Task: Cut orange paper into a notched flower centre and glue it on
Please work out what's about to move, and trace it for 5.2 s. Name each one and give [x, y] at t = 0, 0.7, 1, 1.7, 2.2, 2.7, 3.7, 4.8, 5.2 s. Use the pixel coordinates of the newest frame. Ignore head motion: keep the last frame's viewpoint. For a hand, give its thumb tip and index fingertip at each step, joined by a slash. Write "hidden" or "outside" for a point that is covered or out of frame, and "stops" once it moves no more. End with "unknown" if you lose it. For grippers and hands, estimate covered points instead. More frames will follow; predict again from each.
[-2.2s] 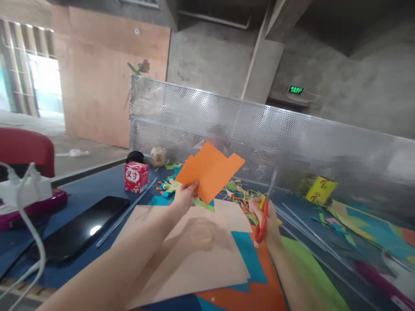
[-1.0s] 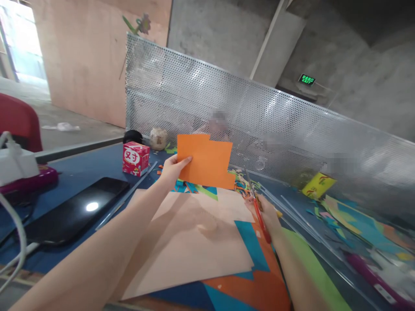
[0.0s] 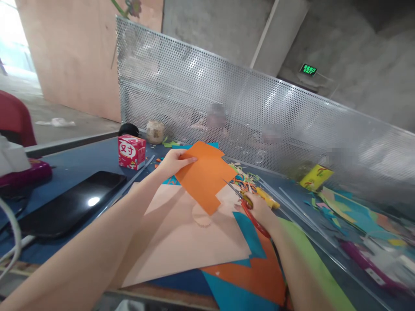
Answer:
red-handled scissors: [245, 204] [241, 202] [242, 203] [240, 203] [240, 202] [239, 203] [251, 197] [242, 222] [242, 227]
orange paper sheet with stepped edges: [206, 175] [206, 177] [207, 177] [208, 179] [211, 181] [213, 184] [195, 191] [175, 222] [173, 224]
left hand: [197, 159]/[196, 158] [199, 161]/[198, 160] [199, 161]/[197, 159] [203, 163]/[201, 162] [206, 166]/[204, 164] [207, 169]/[204, 168] [200, 167]/[198, 169] [197, 191]/[196, 191] [198, 195]/[198, 194]
right hand: [236, 205]/[240, 203] [232, 208]/[240, 208] [233, 207]/[243, 211] [233, 209]/[244, 213] [232, 209]/[244, 213] [232, 208]/[241, 213] [240, 197]/[243, 206] [238, 238]/[245, 234] [237, 241]/[247, 239]

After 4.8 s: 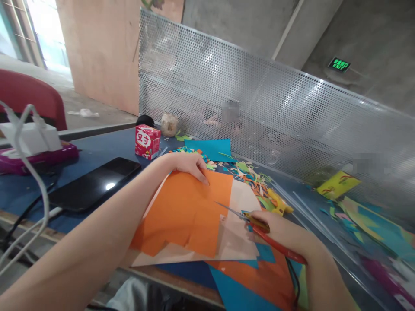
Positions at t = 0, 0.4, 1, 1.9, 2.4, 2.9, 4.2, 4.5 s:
red-handled scissors: [252, 221] [251, 225] [248, 225] [253, 215] [275, 202] [292, 191] [280, 184] [275, 189]
orange paper sheet with stepped edges: [185, 212] [182, 213] [182, 218] [201, 196] [220, 179] hidden [214, 155] [214, 155]
small orange paper piece (flower centre): hidden hidden hidden hidden hidden [274, 183] [265, 181] [253, 182]
left hand: [207, 184]/[206, 185] [208, 188]/[208, 187] [214, 191]/[213, 189] [215, 171]/[210, 173] [220, 159]/[215, 163] unknown
right hand: [246, 236]/[253, 233] [245, 239]/[255, 238] [242, 240]/[251, 237] [248, 227]/[258, 227] unknown

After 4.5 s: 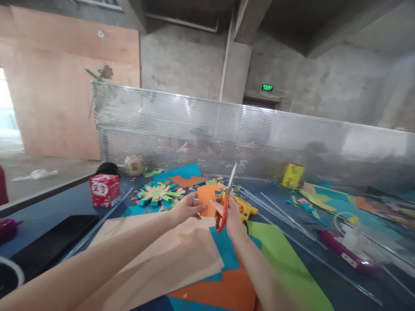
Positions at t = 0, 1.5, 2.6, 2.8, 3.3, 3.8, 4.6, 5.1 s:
red-handled scissors: [226, 199] [211, 213] [205, 216] [205, 216] [205, 216] [206, 216] [211, 211] [212, 211]
small orange paper piece (flower centre): [208, 199] [173, 189] [184, 201] [184, 201] [184, 201] [184, 200] [183, 195] [181, 191]
left hand: [210, 205]/[209, 196] [174, 198]/[176, 196] [189, 212]/[189, 214] [191, 214]/[191, 218] [191, 214]/[189, 223] [190, 213]/[188, 223] [185, 208]/[185, 212] [178, 201]/[177, 205]
right hand: [211, 196]/[217, 200] [200, 219]/[204, 215] [194, 223]/[198, 225] [194, 224]/[197, 223] [195, 223]/[199, 224] [195, 222]/[200, 225] [199, 216]/[211, 223] [200, 217]/[213, 223]

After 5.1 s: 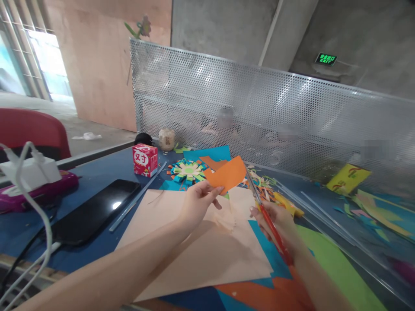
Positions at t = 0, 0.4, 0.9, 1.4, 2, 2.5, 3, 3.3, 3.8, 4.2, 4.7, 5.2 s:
small orange paper piece (flower centre): [228, 175] [229, 177] [230, 178] [232, 183] [232, 182] [229, 177] [223, 181] [223, 186] [222, 185] [220, 177] [223, 181] [219, 176]
left hand: [225, 187]/[221, 190] [225, 189]/[222, 195] [226, 189]/[223, 195] [235, 198]/[232, 201] [232, 195]/[228, 200] [225, 187]/[221, 194] [220, 180]/[212, 178] [223, 187]/[213, 182] [223, 186]/[213, 178] [215, 178]/[210, 177] [216, 181]/[214, 179] [209, 172]/[204, 168]

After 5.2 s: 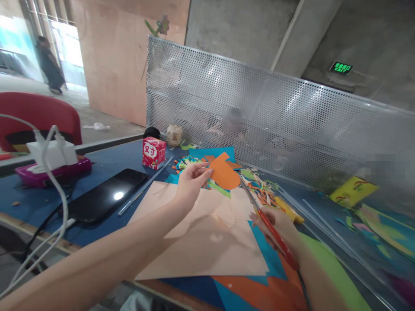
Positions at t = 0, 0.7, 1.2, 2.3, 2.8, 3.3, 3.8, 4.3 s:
small orange paper piece (flower centre): [224, 174] [223, 179] [223, 178] [225, 177] [226, 177] [228, 180] [226, 178] [226, 183]
left hand: [215, 169]/[210, 165] [229, 187]/[222, 180] [227, 186]/[220, 178] [224, 186]/[214, 173] [221, 182]/[212, 170] [220, 181]/[211, 166] [218, 177]/[209, 163] [219, 180]/[213, 164]

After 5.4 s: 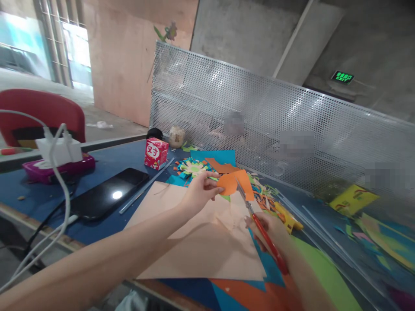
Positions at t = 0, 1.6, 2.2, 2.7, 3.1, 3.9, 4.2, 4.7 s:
red-handled scissors: [253, 216] [254, 217] [254, 218] [254, 219] [258, 212] [284, 203] [305, 205] [324, 205]
small orange paper piece (flower centre): [228, 184] [227, 187] [228, 189] [229, 192] [230, 196] [265, 194] [286, 190] [302, 188]
orange paper scrap: hidden hidden hidden hidden [231, 217] [237, 200] [235, 199] [269, 161]
left hand: [225, 188]/[219, 179] [222, 185]/[217, 176] [223, 188]/[218, 176] [224, 190]/[218, 177] [228, 195]/[222, 181] [237, 185]/[236, 183] [232, 201]/[234, 189] [261, 165]/[261, 164]
right hand: [243, 217]/[248, 229] [246, 220]/[256, 232] [244, 222]/[251, 231] [245, 224]/[252, 232] [243, 215]/[250, 221] [268, 201]/[274, 202] [291, 196]/[293, 201] [305, 195]/[307, 200]

